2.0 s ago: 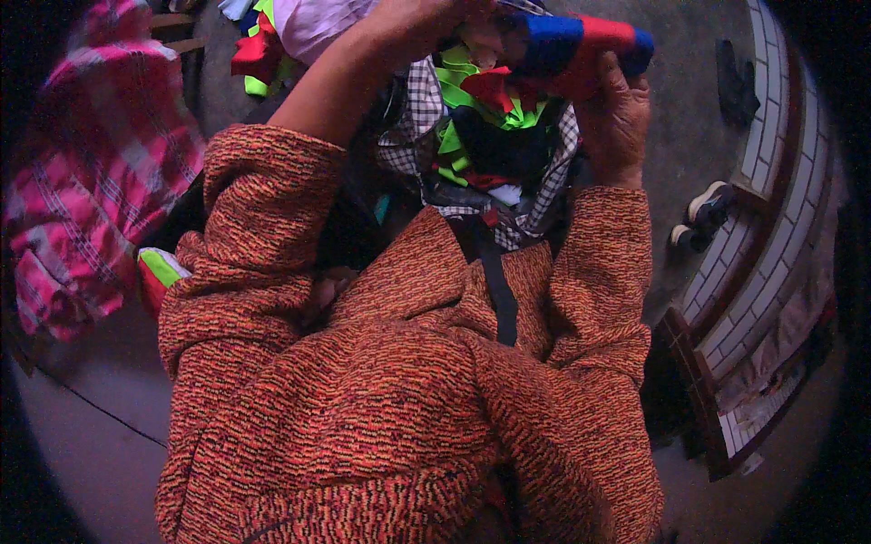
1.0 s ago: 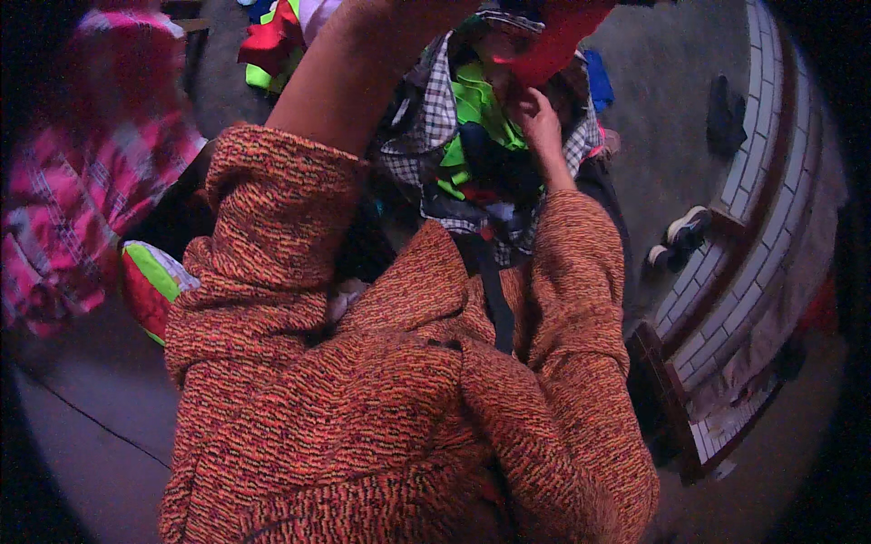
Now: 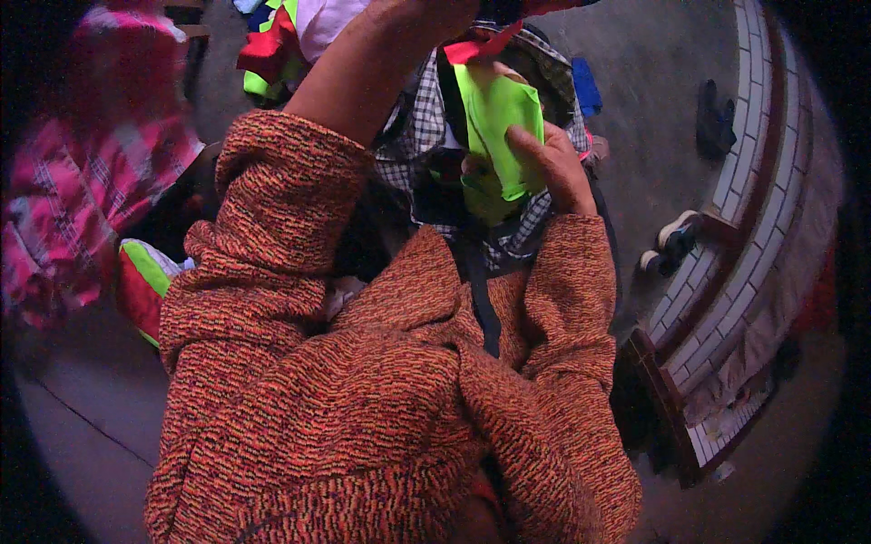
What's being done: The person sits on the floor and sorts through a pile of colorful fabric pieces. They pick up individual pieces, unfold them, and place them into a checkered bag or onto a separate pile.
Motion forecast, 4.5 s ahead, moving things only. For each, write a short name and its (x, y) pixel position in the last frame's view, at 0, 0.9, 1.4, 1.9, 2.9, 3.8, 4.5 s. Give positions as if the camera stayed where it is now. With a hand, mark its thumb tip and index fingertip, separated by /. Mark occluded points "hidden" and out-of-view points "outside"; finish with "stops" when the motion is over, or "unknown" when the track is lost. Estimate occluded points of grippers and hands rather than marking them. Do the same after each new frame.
red and blue fabric pieces: (524, 11) (527, 7) (528, 25) (512, 5) outside outside outside
large neon green fabric piece: (501, 129) (556, 106) (614, 93) (570, 6) (572, 56) (582, 51) (644, 98)
left hand: outside outside (525, 18)/(517, 24) (574, 26)/(573, 64) (557, 22)/(565, 40) (558, 3)/(573, 36) outside
right hand: (513, 135)/(502, 127) (591, 123)/(573, 102) (649, 113)/(645, 89) (529, 107)/(565, 58) (572, 81)/(605, 54) (606, 85)/(623, 77) (686, 132)/(694, 123)

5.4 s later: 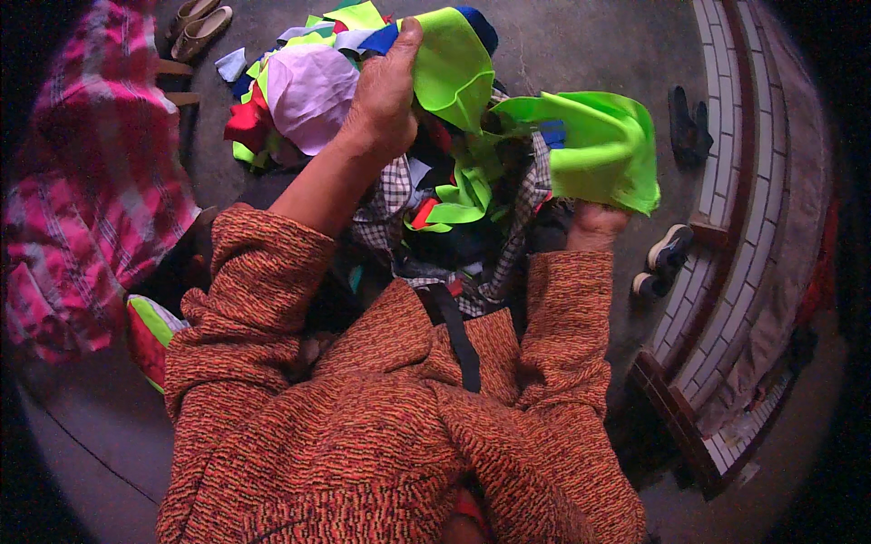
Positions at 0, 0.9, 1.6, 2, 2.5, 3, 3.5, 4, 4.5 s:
red and blue fabric pieces: (471, 27) (438, 54) (475, 93) (464, 128) (423, 58) (427, 66) (433, 68) (441, 61) (429, 47)
large neon green fabric piece: (585, 147) (573, 171) (540, 154) (533, 140) (495, 92) (528, 111) (542, 107) (546, 110) (534, 112)
left hand: (414, 25)/(442, 35) (473, 54)/(484, 88) (505, 122)/(513, 136) (501, 85)/(519, 113) (456, 70)/(470, 79) (461, 55)/(488, 79) (482, 66)/(484, 99) (491, 65)/(480, 101) (481, 40)/(479, 71)
right hand: (647, 172)/(625, 130) (562, 153)/(574, 116) (628, 143)/(568, 97) (607, 141)/(564, 89) (537, 129)/(537, 100) (626, 132)/(617, 122) (650, 139)/(659, 119) (651, 147)/(650, 129) (634, 141)/(632, 124)

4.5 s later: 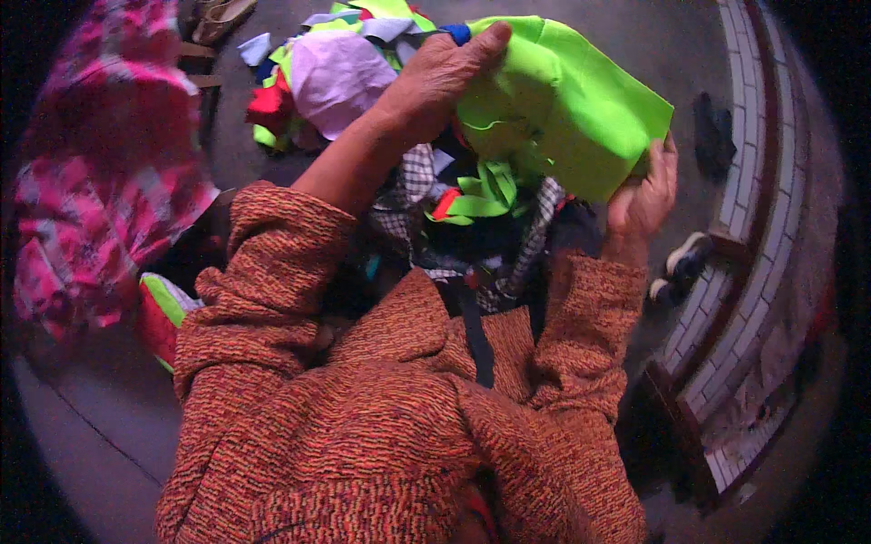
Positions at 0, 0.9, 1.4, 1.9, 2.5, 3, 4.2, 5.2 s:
red and blue fabric pieces: (456, 34) (264, 60) (290, 69) (315, 78) (315, 78) (315, 78) (315, 78) hidden
large neon green fabric piece: (561, 106) (326, 42) (349, 61) (332, 57) stops
bunch of red and neon green fabric scraps: hidden hidden hidden hidden hidden (533, 142) (562, 121) (556, 109)
left hand: (511, 26)/(507, 59) (229, 35)/(231, 27) outside (545, 149)/(539, 122) (517, 73)/(512, 65) (497, 40)/(496, 37) (510, 95)/(493, 90) (458, 2)/(485, 4)
right hand: (662, 141)/(660, 123) (607, 125)/(613, 110) (541, 137)/(545, 126) (494, 171)/(516, 155) (498, 188)/(503, 168) (539, 183)/(543, 131) (607, 129)/(593, 109) (652, 144)/(627, 112)

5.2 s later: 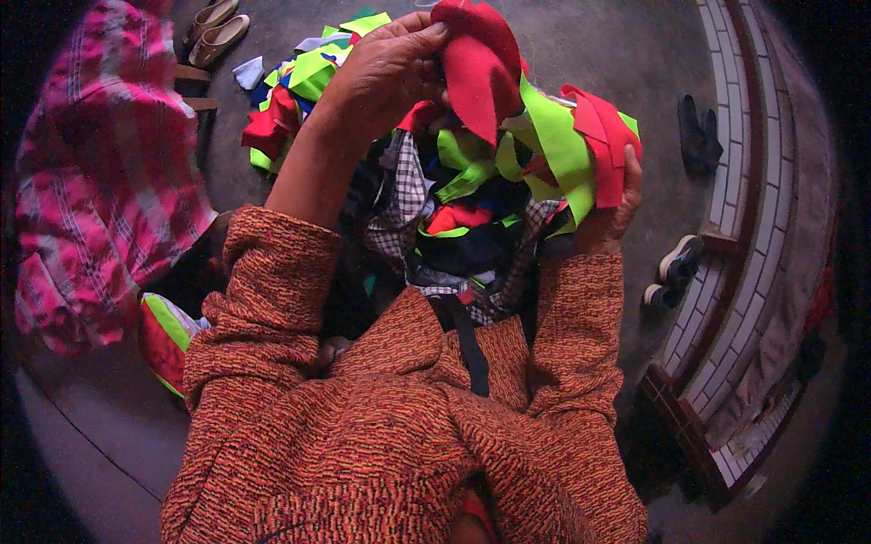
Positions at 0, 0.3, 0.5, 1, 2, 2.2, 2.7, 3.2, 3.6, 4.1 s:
bunch of red and neon green fabric scraps: (538, 122) (556, 124) (541, 123) (531, 125) (518, 134) (523, 129) (538, 124) (513, 132) (505, 125) (520, 119)
left hand: (439, 25)/(466, 24) (464, 47)/(479, 53) (485, 65)/(495, 71) (496, 63)/(496, 87) (510, 99)/(518, 103) (508, 89)/(521, 98) (503, 81)/(516, 86) (526, 123)/(528, 106) (503, 85)/(511, 86) (536, 155)/(540, 113)
right hand: (634, 149)/(608, 120) (597, 141)/(601, 122) (552, 145)/(560, 123) (554, 138)/(549, 116) (539, 146)/(531, 124) (564, 140)/(545, 121) (598, 142)/(569, 114) (494, 167)/(502, 139) (503, 156)/(520, 122) (464, 183)/(490, 150)

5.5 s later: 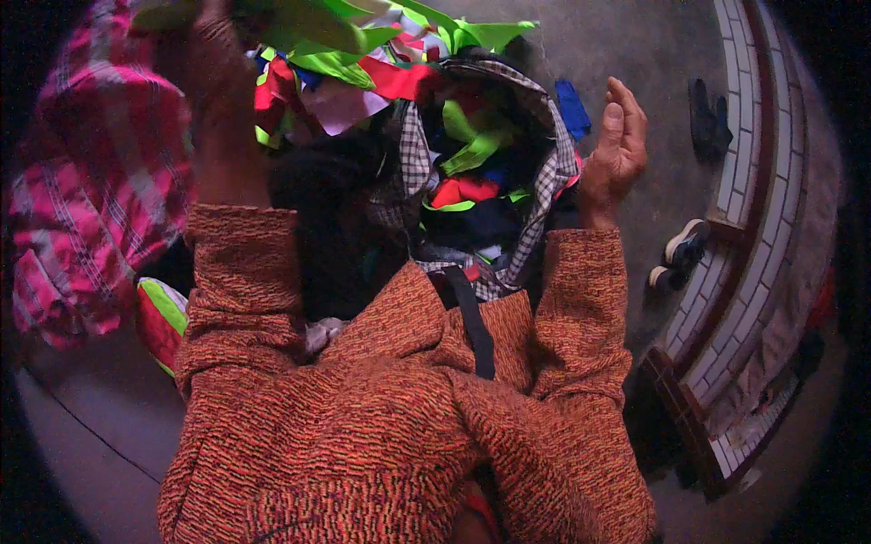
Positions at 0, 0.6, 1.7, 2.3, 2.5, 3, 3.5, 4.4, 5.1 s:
bunch of red and neon green fabric scraps: (279, 22) (246, 35) (314, 70) stops
bunch of black, blue and neon green fabric scraps: (479, 147) (479, 147) (479, 147) (464, 139) (462, 142) (532, 159) (554, 192) (491, 218) (496, 224)
left hand: outside (195, 29)/(195, 10) (483, 211)/(488, 188) (487, 209)/(487, 189) (481, 194)/(480, 177) (469, 141)/(471, 114) (461, 205)/(465, 154) (436, 195)/(455, 193) (456, 205)/(460, 214)
right hand: (616, 105)/(612, 84) (605, 109)/(613, 87) (482, 147)/(500, 124) (466, 151)/(470, 130) (476, 163)/(466, 137) (536, 192)/(557, 164) (573, 215)/(591, 183) (571, 200)/(559, 183) (560, 213)/(584, 193)

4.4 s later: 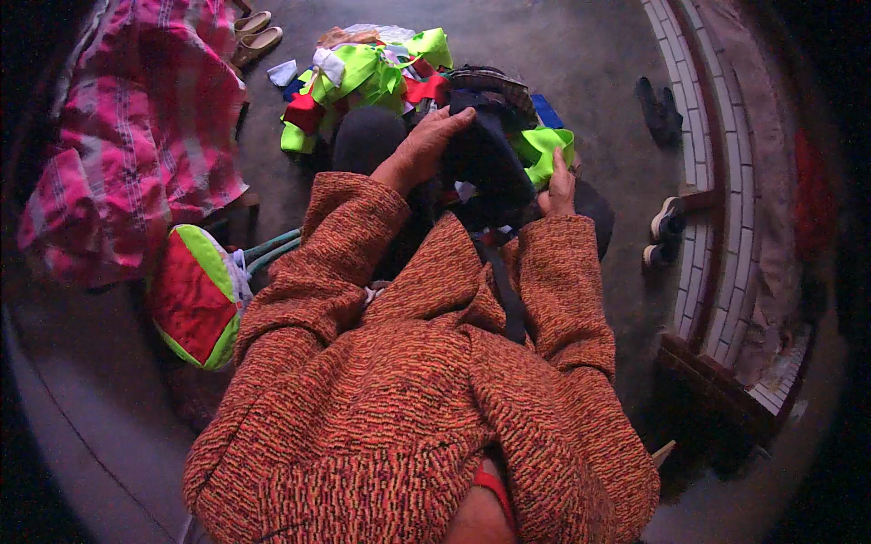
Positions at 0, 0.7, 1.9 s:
bunch of black, blue and neon green fabric scraps: (506, 152) (511, 154) (489, 158)
left hand: (474, 112)/(483, 118) (484, 130)/(486, 142) (493, 158)/(487, 156)
right hand: (559, 147)/(548, 144) (554, 151)/(566, 137) (502, 157)/(497, 147)

